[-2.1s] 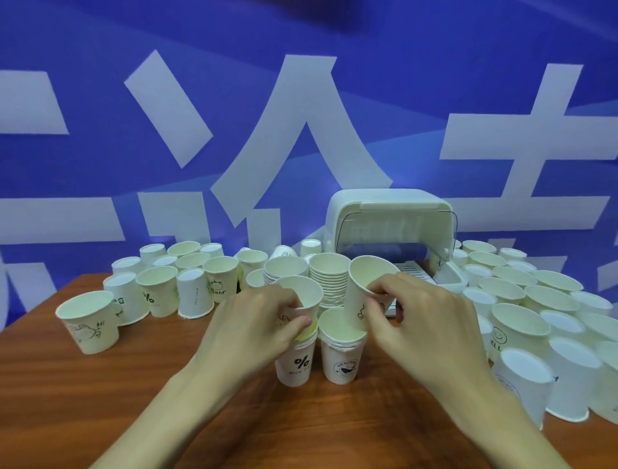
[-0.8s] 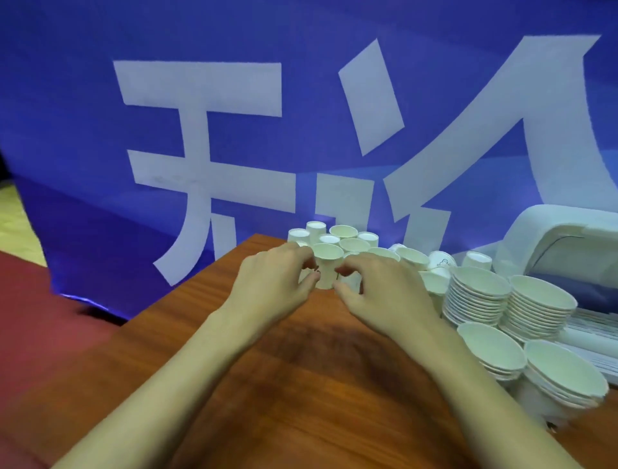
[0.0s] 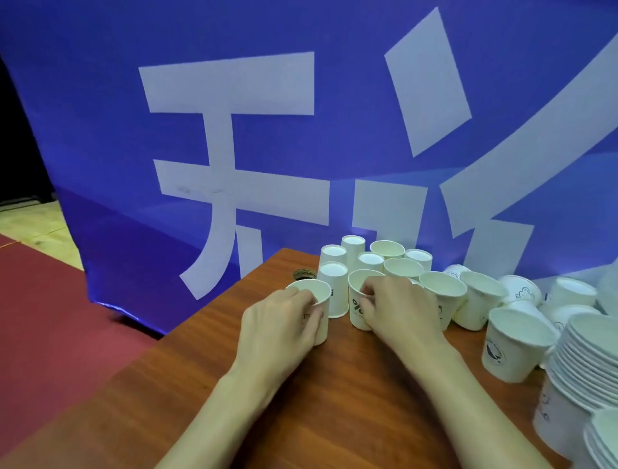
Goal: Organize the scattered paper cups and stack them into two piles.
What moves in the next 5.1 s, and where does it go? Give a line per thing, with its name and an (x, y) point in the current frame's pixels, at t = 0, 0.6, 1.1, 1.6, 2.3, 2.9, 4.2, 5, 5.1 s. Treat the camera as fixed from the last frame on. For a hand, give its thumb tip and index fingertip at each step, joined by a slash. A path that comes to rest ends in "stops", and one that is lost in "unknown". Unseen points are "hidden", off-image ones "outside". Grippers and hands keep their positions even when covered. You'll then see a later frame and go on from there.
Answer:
paper cup with Hi print: (312, 308) (368, 282) outside outside outside hidden outside stops
paper cup with percent sign: (364, 299) (403, 290) outside outside outside hidden outside stops
paper cup with Bear print: (334, 288) (334, 288) (334, 288) (334, 288) (334, 288) (334, 288) (338, 293) (330, 327) (330, 325)
paper cup with whale logo: (413, 311) (413, 311) (413, 311) (413, 311) (413, 311) (413, 311) (400, 316) (403, 335) (395, 334)
left hand: (322, 303)/(308, 309) (372, 302)/(367, 302) outside outside outside (494, 344)/(477, 340) (341, 300)/(341, 281) (328, 298)/(306, 279) (330, 301)/(308, 291)
right hand: (362, 291)/(368, 298) (416, 276)/(428, 289) outside outside outside outside (406, 287)/(414, 300) (406, 290)/(416, 304) (406, 302)/(404, 299)

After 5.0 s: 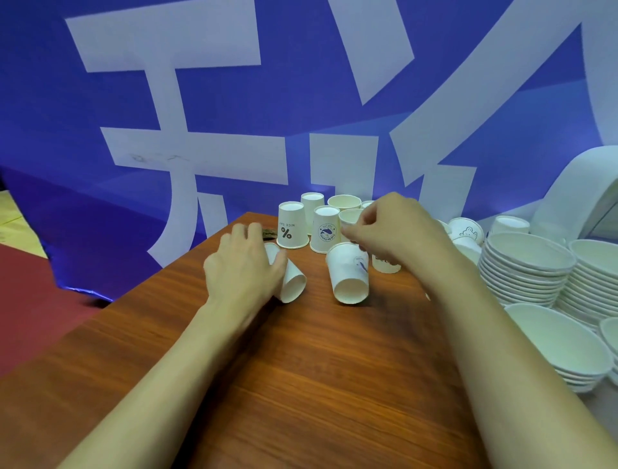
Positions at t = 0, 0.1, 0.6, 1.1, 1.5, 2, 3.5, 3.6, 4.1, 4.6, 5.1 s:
paper cup with Bear print: (286, 276) (286, 275) (302, 263) (305, 264) (328, 239) outside (556, 338) stops
paper cup with whale logo: (349, 273) (343, 274) (343, 276) (346, 265) (380, 227) outside hidden hidden outside stops
paper cup with Bear print: (386, 262) (386, 262) (386, 262) (386, 262) (386, 262) (386, 262) (386, 262) (386, 262) (386, 262) (386, 243) (350, 260)
paper cup with whale logo: (457, 267) (457, 267) (457, 267) (457, 267) (457, 267) (457, 267) (457, 267) (457, 267) (457, 267) (470, 255) (382, 252)
left hand: (279, 246)/(258, 230) (281, 249)/(261, 243) (299, 250)/(296, 251) (306, 256)/(297, 259) (325, 228)/(317, 230) outside (451, 210)/(438, 228) (426, 190)/(415, 207) (373, 224)/(380, 209) (381, 246)/(365, 253) (346, 258)/(341, 257)
right hand: (348, 229)/(359, 242) (351, 242)/(350, 240) (337, 266)/(339, 261) (358, 255)/(348, 251) (400, 222)/(392, 224) outside (578, 259)/(569, 249) (474, 217)/(464, 213) (395, 233)/(400, 216) (421, 244)/(421, 230) (389, 251)/(383, 244)

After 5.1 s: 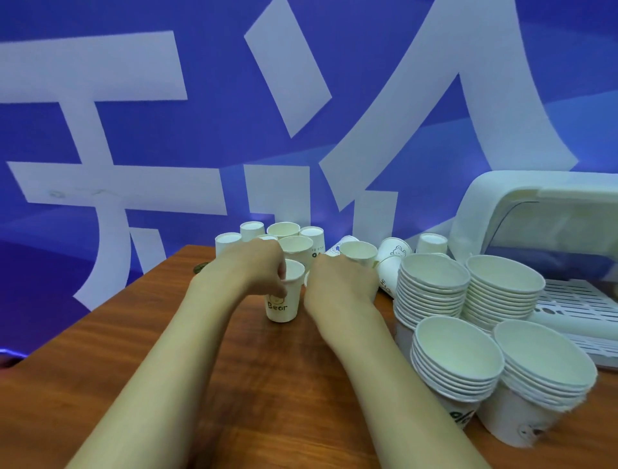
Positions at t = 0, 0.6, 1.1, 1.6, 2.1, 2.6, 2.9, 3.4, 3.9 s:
paper cup with Bear print: (284, 291) (309, 238) (492, 265) (472, 300) (466, 318) (461, 341) (464, 345) stops
paper cup with whale logo: (311, 281) (350, 243) outside (574, 306) (571, 323) (548, 367) (544, 364) (547, 357) (547, 357)
left hand: (281, 289)/(275, 289) (326, 214)/(297, 232) (547, 278)/(513, 274) (543, 318)/(502, 303) (543, 334)/(488, 312) (509, 363)/(482, 340) (503, 372)/(484, 346) (302, 220)/(293, 231) (292, 269)/(293, 251)
right hand: (319, 279)/(314, 273) (363, 214)/(368, 213) outside (573, 277)/(574, 264) (569, 297)/(577, 285) (544, 385)/(553, 384) (539, 382)/(543, 365) (319, 248)/(310, 246) (326, 269)/(332, 250)

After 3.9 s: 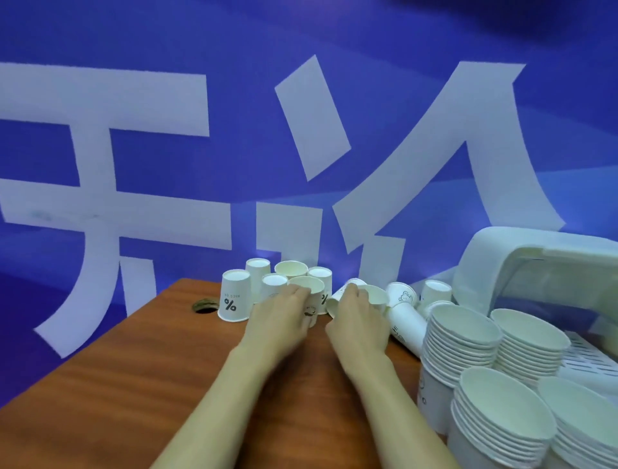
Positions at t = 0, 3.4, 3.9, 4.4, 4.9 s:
paper cup with round logo: (308, 298) (520, 408) (499, 399) stops
white printed paper cup: (373, 301) (598, 423) (594, 416) stops
left hand: (307, 313)/(307, 293) (572, 445)/(552, 430) (455, 297)/(439, 304) (255, 288)/(251, 261) (250, 301)/(246, 292)
right hand: (342, 314)/(347, 294) (573, 412)/(578, 395) unknown

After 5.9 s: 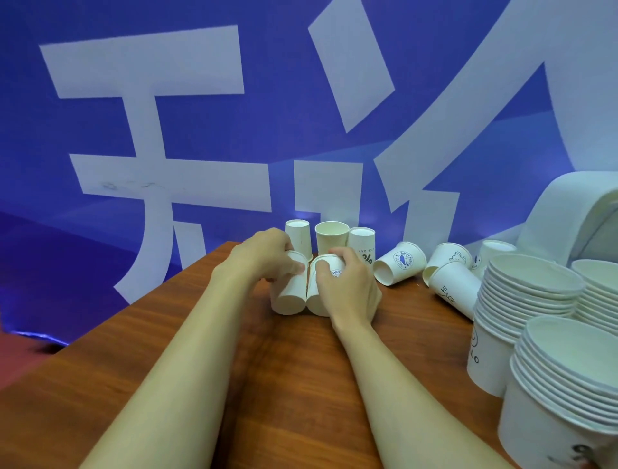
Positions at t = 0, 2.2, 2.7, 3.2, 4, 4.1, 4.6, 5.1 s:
paper cup with percent sign: (290, 283) (500, 262) (499, 309) (512, 337) (569, 353) stops
paper cup with whale logo: (325, 284) outside outside outside outside stops
left hand: (302, 264)/(291, 255) outside outside outside (371, 190)/(380, 205) (326, 192)/(335, 203) (295, 255)/(292, 241) (295, 255)/(292, 228)
right hand: (325, 261)/(330, 251) outside outside outside (399, 210)/(405, 207) (351, 214)/(345, 208) (315, 261)/(315, 232) (317, 267)/(326, 230)

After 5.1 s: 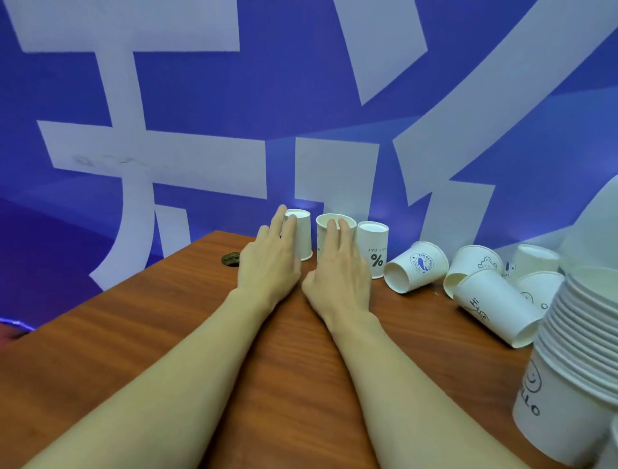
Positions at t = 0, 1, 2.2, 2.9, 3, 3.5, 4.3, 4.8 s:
white paper cup: (299, 234) (301, 254) (480, 177) hidden hidden hidden outside outside
paper cup with Bear print: (335, 232) (337, 234) outside hidden hidden hidden hidden hidden
left hand: (293, 251)/(290, 218) (302, 239)/(278, 219) (525, 131)/(455, 149) unknown
right hand: (318, 267)/(331, 222) (335, 249)/(337, 241) (611, 131)/outside unknown

